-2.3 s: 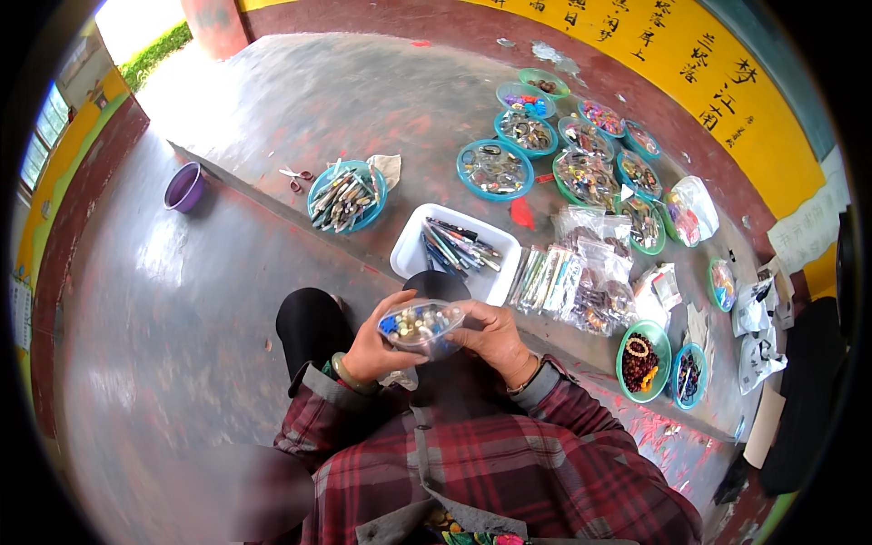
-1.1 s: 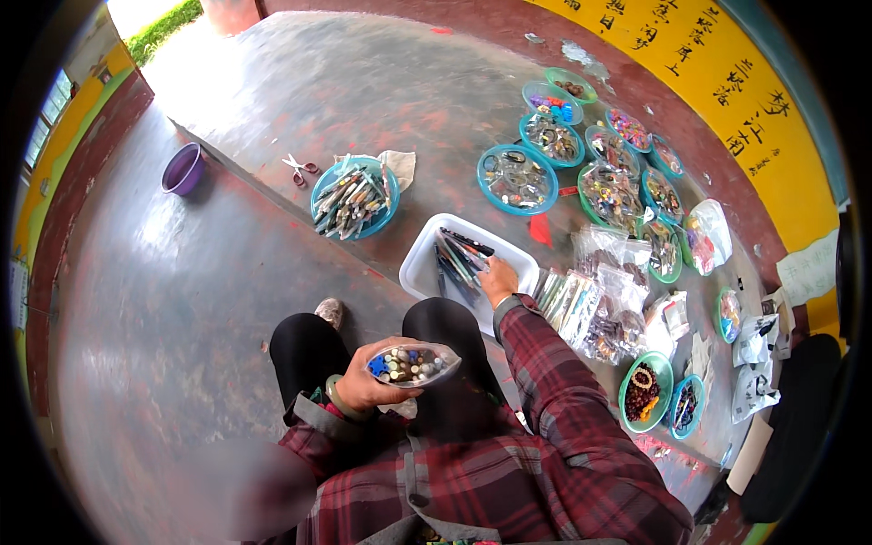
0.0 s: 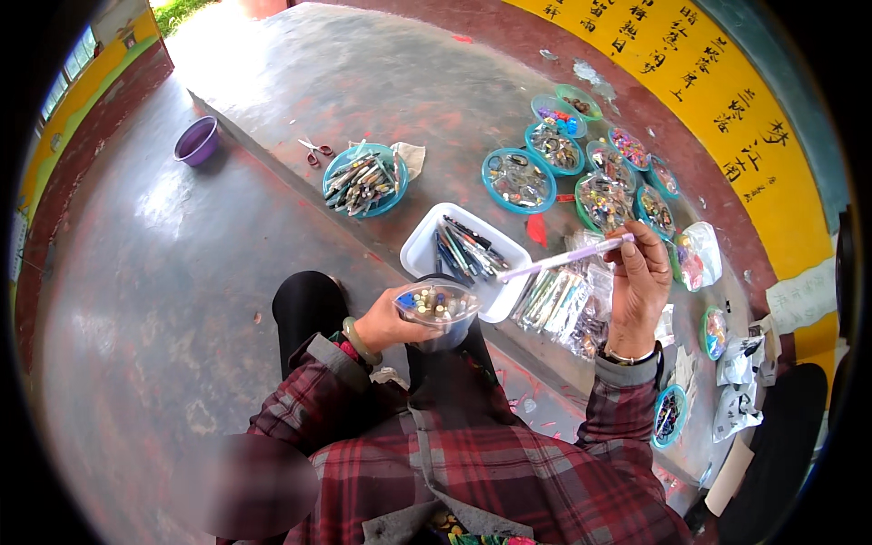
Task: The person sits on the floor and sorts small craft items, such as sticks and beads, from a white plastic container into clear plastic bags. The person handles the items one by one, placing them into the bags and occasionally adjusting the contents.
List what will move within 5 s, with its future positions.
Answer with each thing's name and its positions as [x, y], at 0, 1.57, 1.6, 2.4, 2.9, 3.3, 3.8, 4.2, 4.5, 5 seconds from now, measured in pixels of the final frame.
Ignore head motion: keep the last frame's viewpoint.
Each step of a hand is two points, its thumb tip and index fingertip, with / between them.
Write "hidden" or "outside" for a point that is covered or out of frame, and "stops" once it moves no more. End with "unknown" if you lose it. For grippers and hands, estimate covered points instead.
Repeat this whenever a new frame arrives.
clear plastic bag of pens: [437, 311] [430, 313] [429, 313] [426, 319] [420, 319] [421, 321] [422, 316] [425, 314] [429, 316] [441, 324]
black pen: hidden hidden hidden hidden hidden hidden hidden [504, 282] [531, 284] [533, 328]
left hand: [436, 333]/[445, 295] [434, 338]/[447, 294] [435, 338]/[447, 294] [423, 347]/[433, 297] [418, 347]/[427, 301] [418, 349]/[430, 305] [421, 345]/[429, 298] [421, 338]/[429, 291] [425, 342]/[436, 297] [442, 357]/[450, 304]
right hand: [624, 245]/[626, 223] [457, 320]/[454, 306] [457, 322]/[455, 309] [530, 283]/[540, 260] [486, 257]/[491, 246] [478, 255]/[483, 249] [482, 266]/[489, 260] [516, 288]/[522, 283] [563, 292]/[565, 284] [593, 326]/[607, 301]

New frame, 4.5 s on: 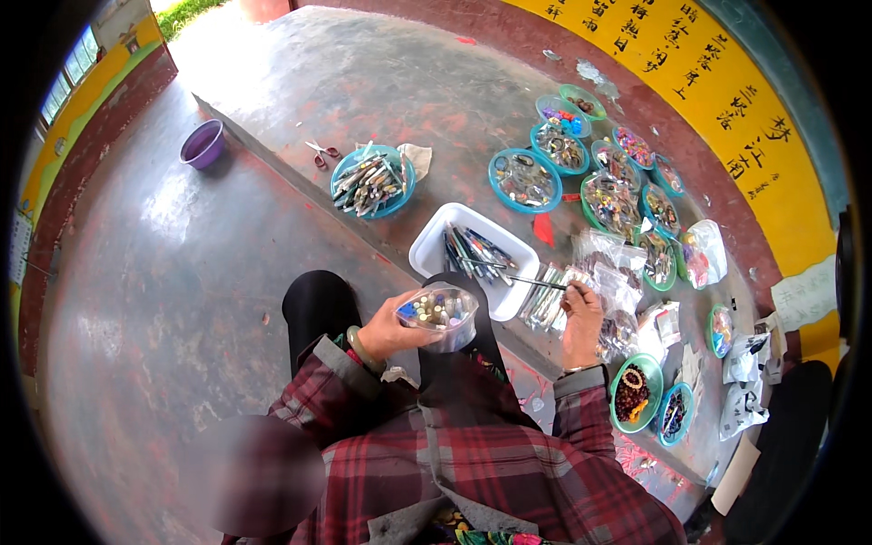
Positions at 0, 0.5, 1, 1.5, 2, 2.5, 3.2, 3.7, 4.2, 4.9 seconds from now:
clear plastic bag of pens: [439, 313] [450, 323] [457, 334] [446, 329] [445, 325] [439, 312] [445, 317] [446, 317] [517, 298] [601, 310]
black pen: [538, 282] [543, 323] [495, 347] hidden hidden hidden hidden hidden hidden hidden
left hand: [435, 340]/[445, 295] [452, 354]/[459, 302] [459, 363]/[466, 310] [458, 360]/[463, 305] [454, 354]/[458, 299] [443, 333]/[448, 289] [432, 288]/[445, 275] [424, 279]/[440, 276] [407, 280]/[429, 279] [401, 291]/[418, 295]
right hand: [570, 290]/[572, 282] [601, 320]/[615, 296] [512, 355]/[523, 337] [472, 342]/[472, 327] [460, 366]/[454, 326] [467, 346]/[486, 278] [459, 327]/[447, 317] [461, 324]/[445, 319] [518, 319]/[518, 301] [610, 320]/[610, 319]

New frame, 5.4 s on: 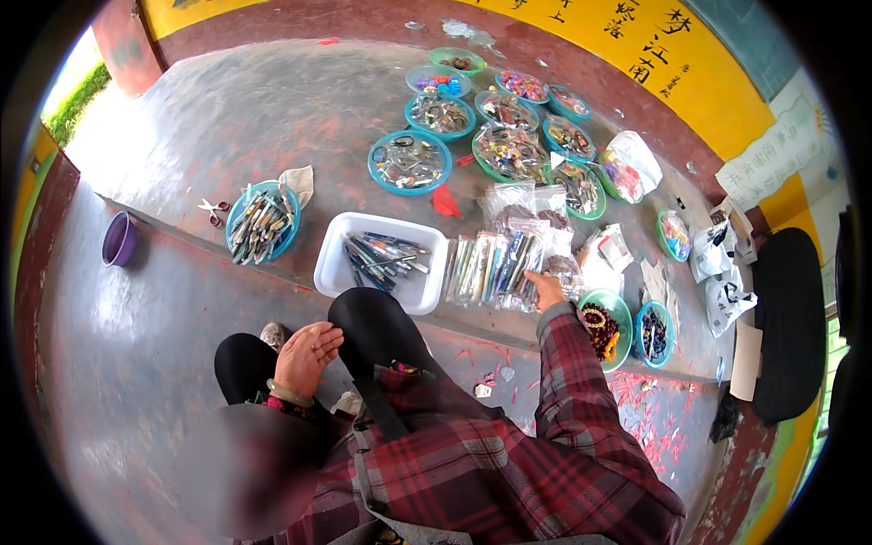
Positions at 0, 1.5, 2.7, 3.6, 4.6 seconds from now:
empty clear zip bag: hidden hidden [606, 251] [331, 385] [327, 397]
left hand: [311, 327]/[327, 325] [372, 360]/[360, 370] [380, 362]/[364, 371] [308, 394]/[304, 368] [317, 402]/[311, 376]
right hand: [527, 270]/[528, 271] [593, 281]/[592, 282] [606, 255]/[599, 254] [375, 383]/[377, 379] [351, 391]/[357, 385]

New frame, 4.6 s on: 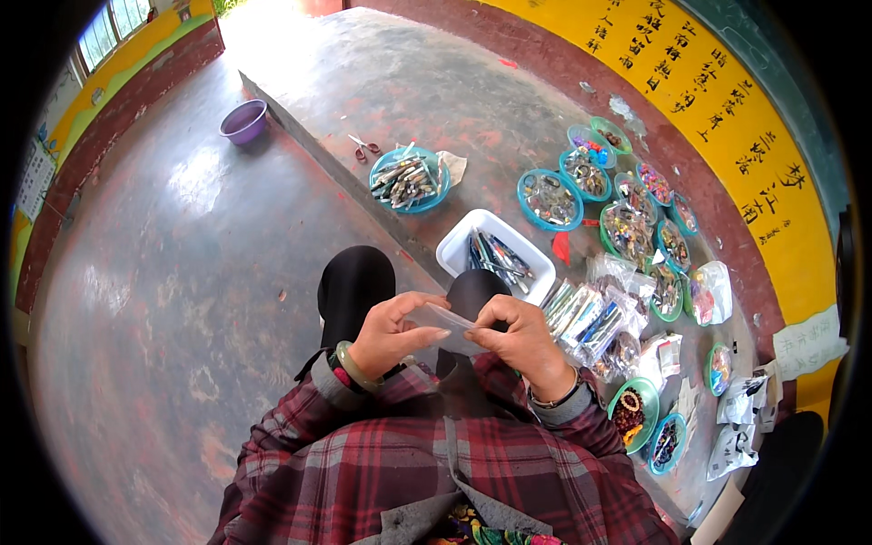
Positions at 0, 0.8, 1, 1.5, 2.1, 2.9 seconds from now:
left hand: [439, 330]/[443, 307] [439, 331]/[445, 324] [438, 338]/[448, 331] [436, 333]/[444, 324] [427, 336]/[441, 322] [426, 309]/[441, 301]
right hand: [470, 336]/[478, 334] [470, 331]/[467, 326] [474, 334]/[468, 331] [473, 343]/[464, 338] [454, 339]/[462, 336] [464, 308]/[461, 299]

